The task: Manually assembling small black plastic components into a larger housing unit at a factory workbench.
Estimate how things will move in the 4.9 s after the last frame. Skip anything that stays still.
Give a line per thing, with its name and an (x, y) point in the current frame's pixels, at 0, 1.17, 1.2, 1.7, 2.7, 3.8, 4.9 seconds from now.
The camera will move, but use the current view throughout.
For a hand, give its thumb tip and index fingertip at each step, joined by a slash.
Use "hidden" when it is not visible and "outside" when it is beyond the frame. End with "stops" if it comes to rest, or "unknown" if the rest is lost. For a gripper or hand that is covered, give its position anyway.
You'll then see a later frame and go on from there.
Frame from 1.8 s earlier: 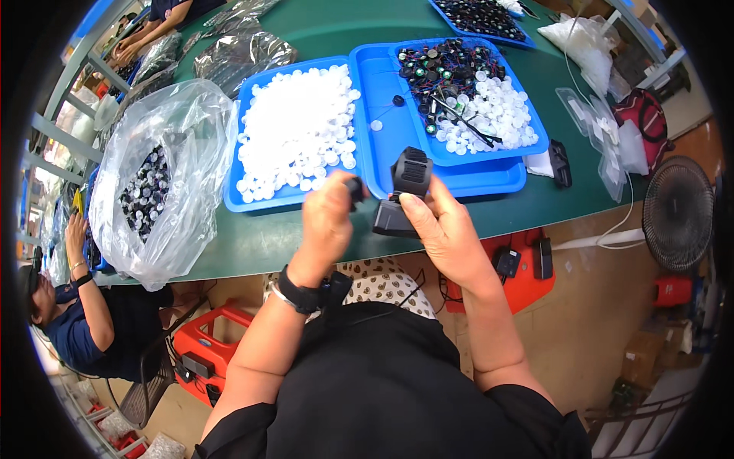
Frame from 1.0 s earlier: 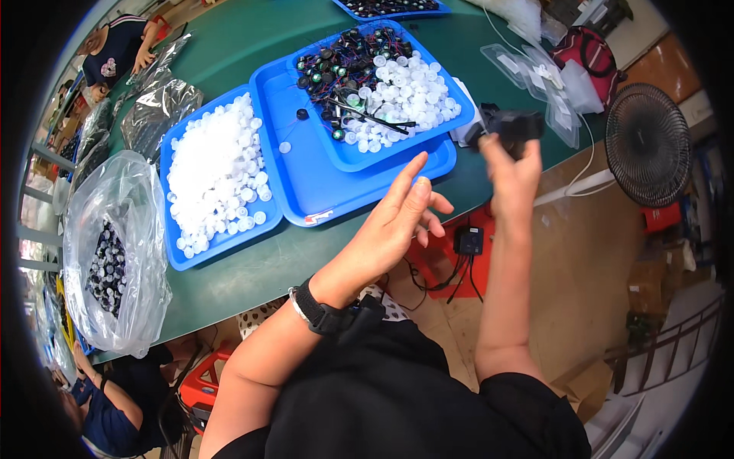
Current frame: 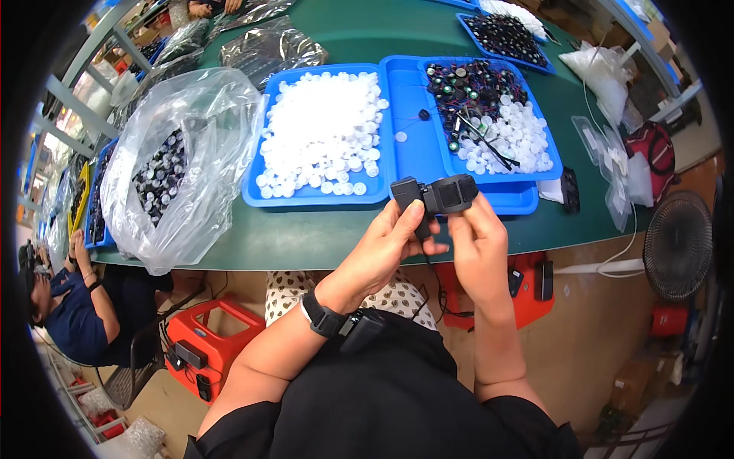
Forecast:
black handheld controller: (570, 189) (570, 189) (570, 189) (570, 189) (570, 189) (570, 189) (524, 289)
left hand: (416, 201)/(430, 204) (431, 209)/(440, 217) (435, 215)/(442, 222) (476, 277)/(482, 228) (412, 280)/(452, 221) (391, 238)/(397, 220) (350, 217)/(362, 212)
right hand: (451, 214)/(447, 190) (430, 80)/(465, 68) (430, 74)/(462, 53) (602, 137)/(558, 90) (483, 101)/(492, 92) (591, 202)/(592, 202) (518, 293)/(533, 291)

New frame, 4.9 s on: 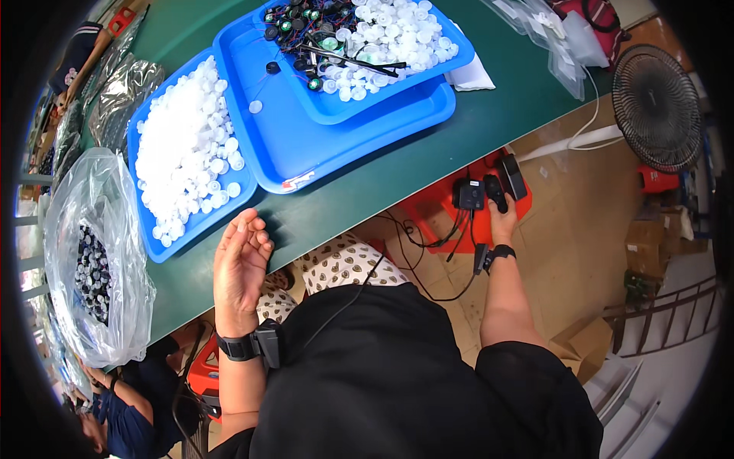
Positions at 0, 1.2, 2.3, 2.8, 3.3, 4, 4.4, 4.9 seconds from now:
blue tray of black and white parts: (361, 41) (361, 41) (358, 32) (365, 32) (369, 39) (342, 56) (336, 56) (318, 63)
small round black wired component: (272, 68) (272, 68) (272, 68) (272, 68) (249, 90) (217, 129) (264, 121) (186, 170)
small translucent white cap: (255, 107) (255, 107) (255, 107) (255, 107) (255, 107) (255, 107) (231, 123) (203, 145)
right hand: (490, 200)/(506, 193) (474, 196)/(494, 172) (458, 47)/(451, 53) (465, 55)/(456, 53) (471, 67)/(462, 64) (448, 67)/(435, 63) (441, 67)/(432, 64) (436, 84)/(448, 71)

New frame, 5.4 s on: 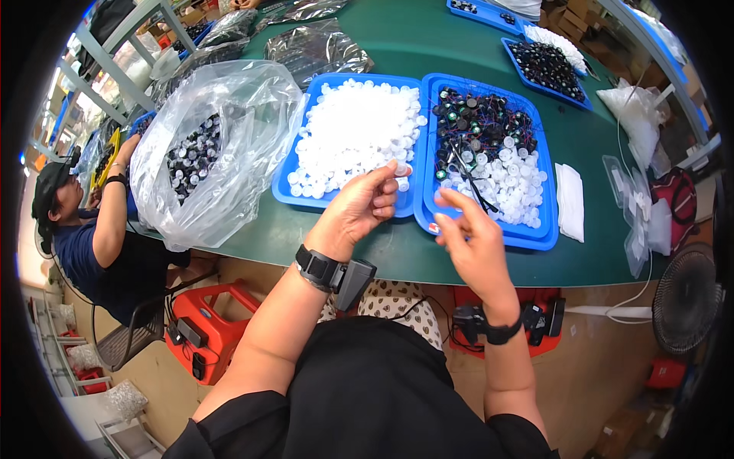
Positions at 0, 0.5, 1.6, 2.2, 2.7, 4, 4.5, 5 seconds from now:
black-framed eyeglasses: (471, 181) (471, 181) (471, 181) (471, 181) (498, 172) (468, 236) (549, 328) (575, 417)
small round black wired component: (376, 173) (384, 188) (417, 191) hidden hidden hidden hidden hidden
small translucent white cap: (401, 170) (445, 177) (455, 192) hidden hidden hidden hidden hidden
left hand: (393, 163)/(406, 174) (382, 171)/(411, 181) (420, 195)/(429, 187) (480, 259)/(528, 222) unknown
right hand: (441, 217)/(441, 197) (448, 177)/(446, 164) (459, 196)/(457, 184) (482, 192)/(487, 189) (525, 206)/(517, 205) (490, 228)/(487, 217) (589, 379)/(601, 359) unknown

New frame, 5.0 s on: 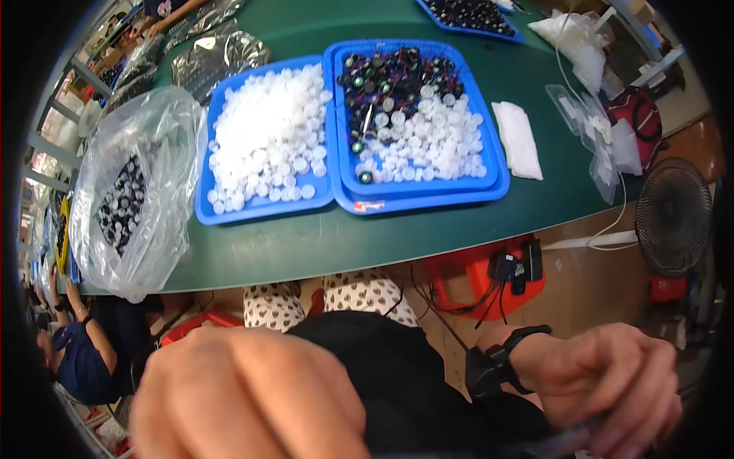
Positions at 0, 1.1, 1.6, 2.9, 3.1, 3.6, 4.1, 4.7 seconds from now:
folded white tissue: (517, 140) (564, 138) (649, 147) (633, 149) (626, 140) stops
small round black and green component: (366, 177) (366, 177) (366, 177) (366, 177) (366, 177) (366, 177) (366, 177) (384, 189)
left hand: outside (450, 264)/(457, 261) (444, 273)/(449, 267) (450, 270)/(452, 262) (450, 269)/(452, 263) (326, 217)/(335, 219) (293, 198)/(290, 185) (341, 214)/(336, 200)

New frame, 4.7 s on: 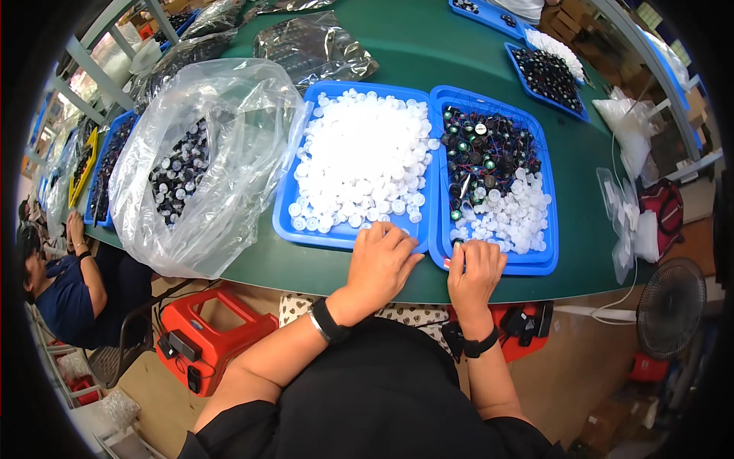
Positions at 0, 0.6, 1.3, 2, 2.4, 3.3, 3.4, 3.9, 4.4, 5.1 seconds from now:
left hand: (417, 256)/(416, 243) (420, 229)/(426, 212) (418, 221)/(423, 215) (412, 209)/(416, 200) (404, 214)/(407, 204) (426, 233)/(432, 223) (426, 228)/(431, 217) (358, 209)/(360, 186) (282, 194)/(279, 193) (261, 201)/(264, 197)
right hand: (455, 247)/(463, 250) (464, 244)/(467, 235) (493, 209)/(488, 206) (492, 262)/(496, 250) (462, 250)/(469, 243) (472, 239)/(479, 219) (479, 235)/(487, 216) (438, 259)/(437, 249) (410, 238)/(383, 247) (400, 227)/(382, 219)

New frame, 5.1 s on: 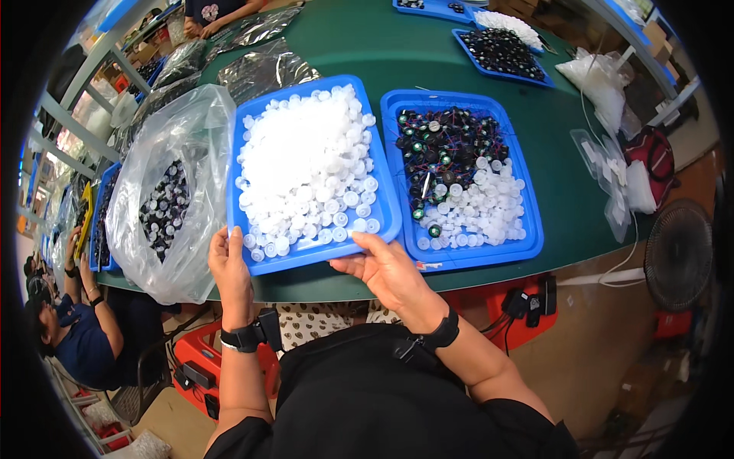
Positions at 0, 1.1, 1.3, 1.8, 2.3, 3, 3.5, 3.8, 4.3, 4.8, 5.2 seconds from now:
blue tray of white caps: (310, 172) (568, 195) (553, 193) (577, 180) (570, 191) stops
blue tray of black and white parts: (461, 178) (429, 192) (396, 201) (380, 202) (381, 202) (385, 199) (381, 196) stops
large blue tray: (461, 185) (428, 199) (395, 207) (380, 208) (382, 208) (386, 205) (381, 203) stops
small round black and green component: (435, 231) (435, 231) (435, 231) (435, 231) (435, 231) (435, 231) (435, 231) (415, 231) (382, 233) hidden hidden
left hand: (235, 230)/(238, 225) (347, 229)/(343, 217) (309, 240)/(305, 231) (292, 245)/(290, 238) (289, 246)/(288, 239) (307, 249)/(306, 241) (317, 247)/(315, 239) (298, 245)/(291, 232) (321, 246)/(317, 236) (346, 255)/(349, 238) (345, 258)/(350, 248)
right hand: (357, 233)/(342, 228) (601, 260)/(598, 247) (587, 256)/(584, 244) (603, 247)/(600, 237) (600, 242)/(595, 237) (515, 190)/(520, 177) (543, 192)/(548, 178) (367, 267)/(347, 263) (368, 246)/(363, 239) (394, 246)/(390, 234) (381, 252)/(387, 253)

